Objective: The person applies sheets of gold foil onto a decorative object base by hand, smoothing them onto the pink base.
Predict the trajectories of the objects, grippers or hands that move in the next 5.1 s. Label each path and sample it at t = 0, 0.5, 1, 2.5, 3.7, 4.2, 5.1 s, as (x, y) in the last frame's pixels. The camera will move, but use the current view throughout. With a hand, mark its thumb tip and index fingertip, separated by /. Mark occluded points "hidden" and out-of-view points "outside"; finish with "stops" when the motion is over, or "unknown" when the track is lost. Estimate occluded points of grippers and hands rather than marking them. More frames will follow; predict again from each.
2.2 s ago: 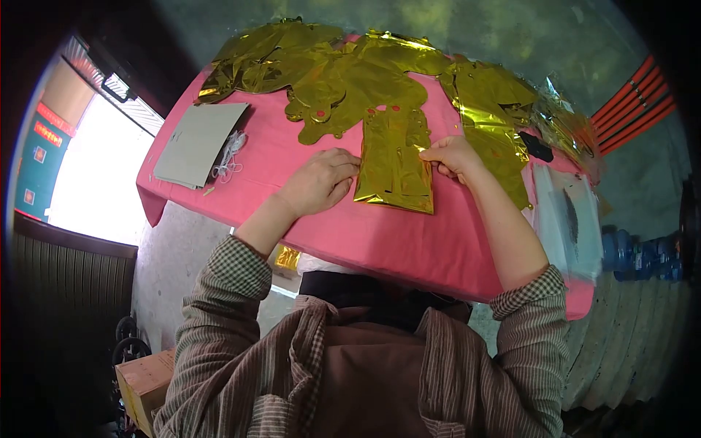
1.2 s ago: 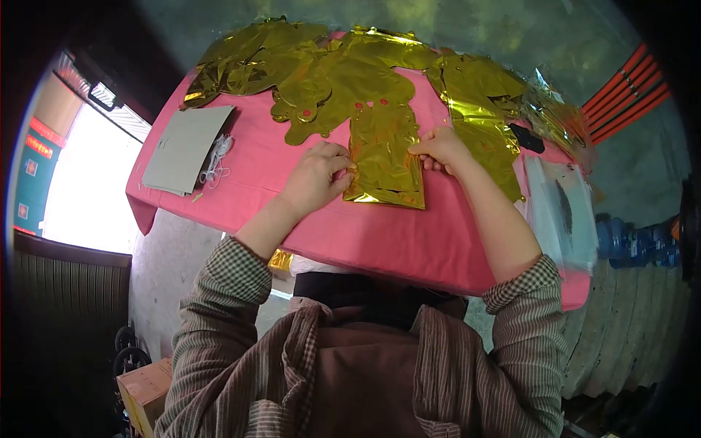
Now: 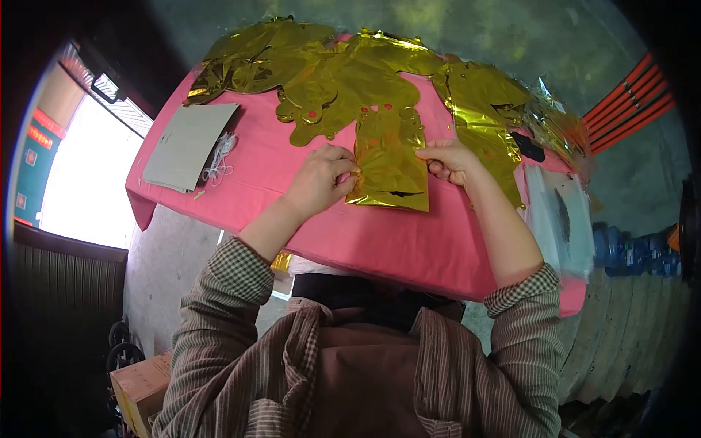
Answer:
folded gold foil balloon: (390, 160) (391, 160) (387, 180) (385, 185) (381, 216) stops
left hand: (352, 180)/(354, 172) (349, 160)/(346, 144) (353, 176)/(351, 177) (355, 177)/(341, 173) (342, 207)/(367, 180) (356, 214)/(373, 203) (357, 215)/(369, 206)
right hand: (416, 151)/(422, 154) (421, 158)/(429, 159) (421, 176)/(423, 173) (416, 175)/(419, 179) (423, 202)/(415, 192) (424, 202)/(421, 195) (389, 219)/(397, 177)

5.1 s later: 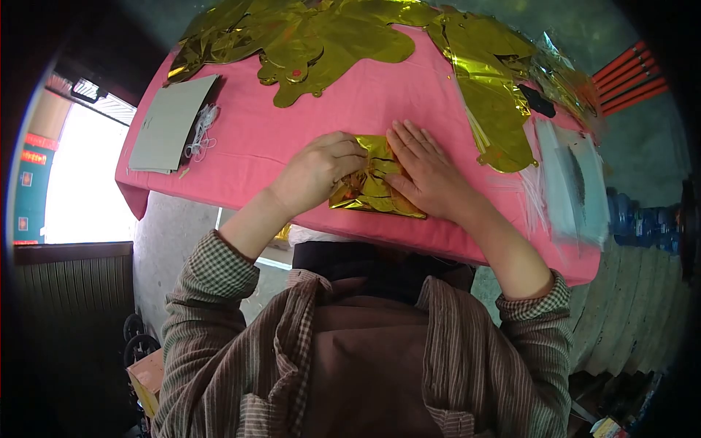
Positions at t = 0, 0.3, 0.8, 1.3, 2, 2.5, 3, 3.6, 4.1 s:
folded gold foil balloon: (379, 175) (376, 174) (372, 174) (371, 174) (389, 145) (388, 151) stops
left hand: (350, 175)/(363, 163) (344, 179)/(359, 161) (320, 182)/(331, 171) (329, 145)/(344, 124) (347, 120)/(338, 129) (336, 137)/(337, 130) (323, 183)/(336, 165) (329, 181)/(340, 168) (349, 164)/(340, 135)

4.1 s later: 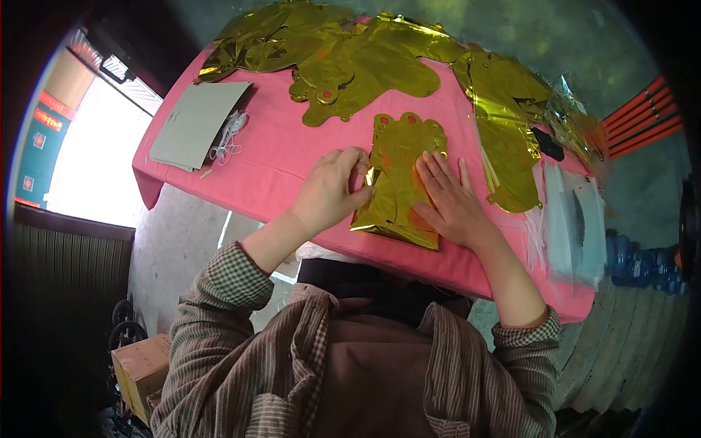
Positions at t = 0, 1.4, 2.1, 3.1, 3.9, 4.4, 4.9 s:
left hand: (368, 191)/(364, 163) (371, 186)/(355, 184) (373, 174)/(368, 176) (369, 176)/(365, 158) (374, 182)/(377, 166) (380, 219)/(402, 194) (379, 226)/(402, 195)

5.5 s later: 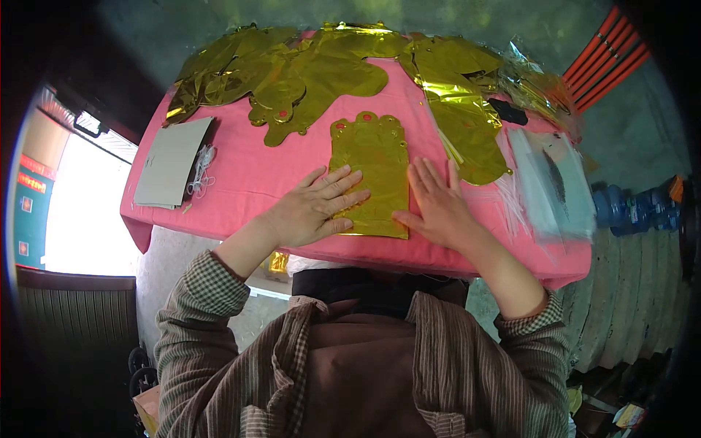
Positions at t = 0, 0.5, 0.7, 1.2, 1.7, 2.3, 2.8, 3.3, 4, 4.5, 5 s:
folded gold foil balloon: (370, 177) (368, 174) (367, 173) (364, 175) (368, 172) (370, 178) (369, 178) (372, 179) (367, 176) (368, 187) (365, 210)
right hand: (396, 214)/(415, 164) (366, 228)/(378, 175) (365, 230)/(378, 177) (365, 230)/(379, 177) (369, 228)/(383, 177) (397, 160)/(408, 152) (399, 152)/(408, 155) (400, 148)/(406, 152) (396, 164)/(397, 162) (396, 168)/(394, 165) (409, 181)/(398, 176)

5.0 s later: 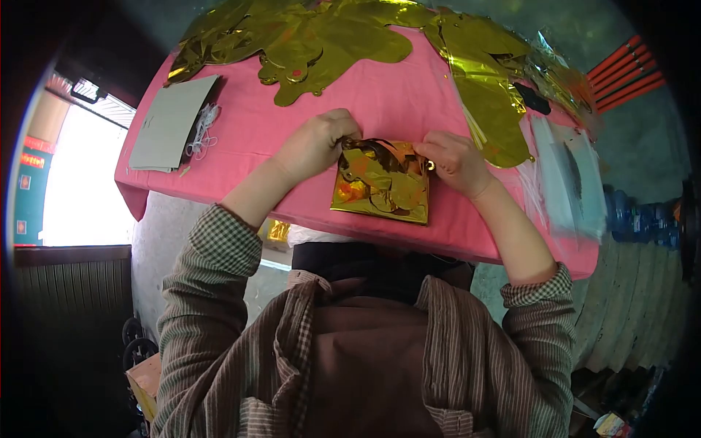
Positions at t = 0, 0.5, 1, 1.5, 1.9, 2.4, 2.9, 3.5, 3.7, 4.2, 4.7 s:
left hand: (343, 142)/(354, 138) (347, 156)/(358, 150) (348, 159)/(359, 153) (348, 161)/(358, 155) (338, 167)/(358, 153) (343, 176)/(359, 147) (352, 199)/(369, 167) (345, 195)/(365, 164) (356, 187)/(374, 152) (359, 197)/(376, 156) unknown
right hand: (432, 154)/(421, 148) (432, 160)/(420, 149) (454, 161)/(433, 138) (382, 190)/(394, 138) (383, 194)/(393, 140) unknown

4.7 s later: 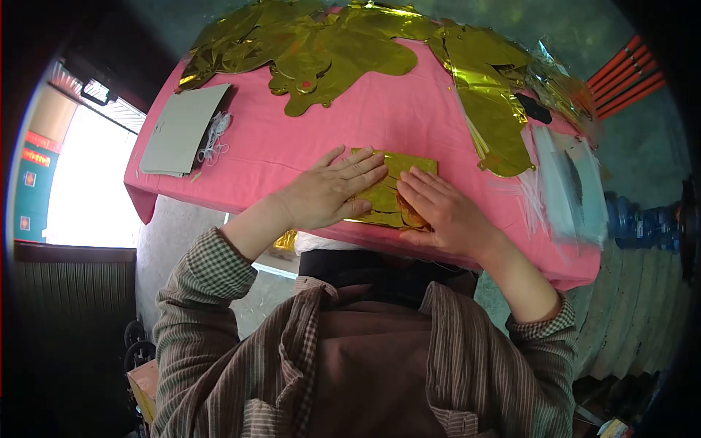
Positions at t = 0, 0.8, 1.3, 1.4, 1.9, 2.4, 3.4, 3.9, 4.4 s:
right hand: (403, 237)/(403, 180) (405, 247)/(409, 189) (401, 255)/(410, 189) (399, 246)/(410, 182) (374, 203)/(400, 153) stops

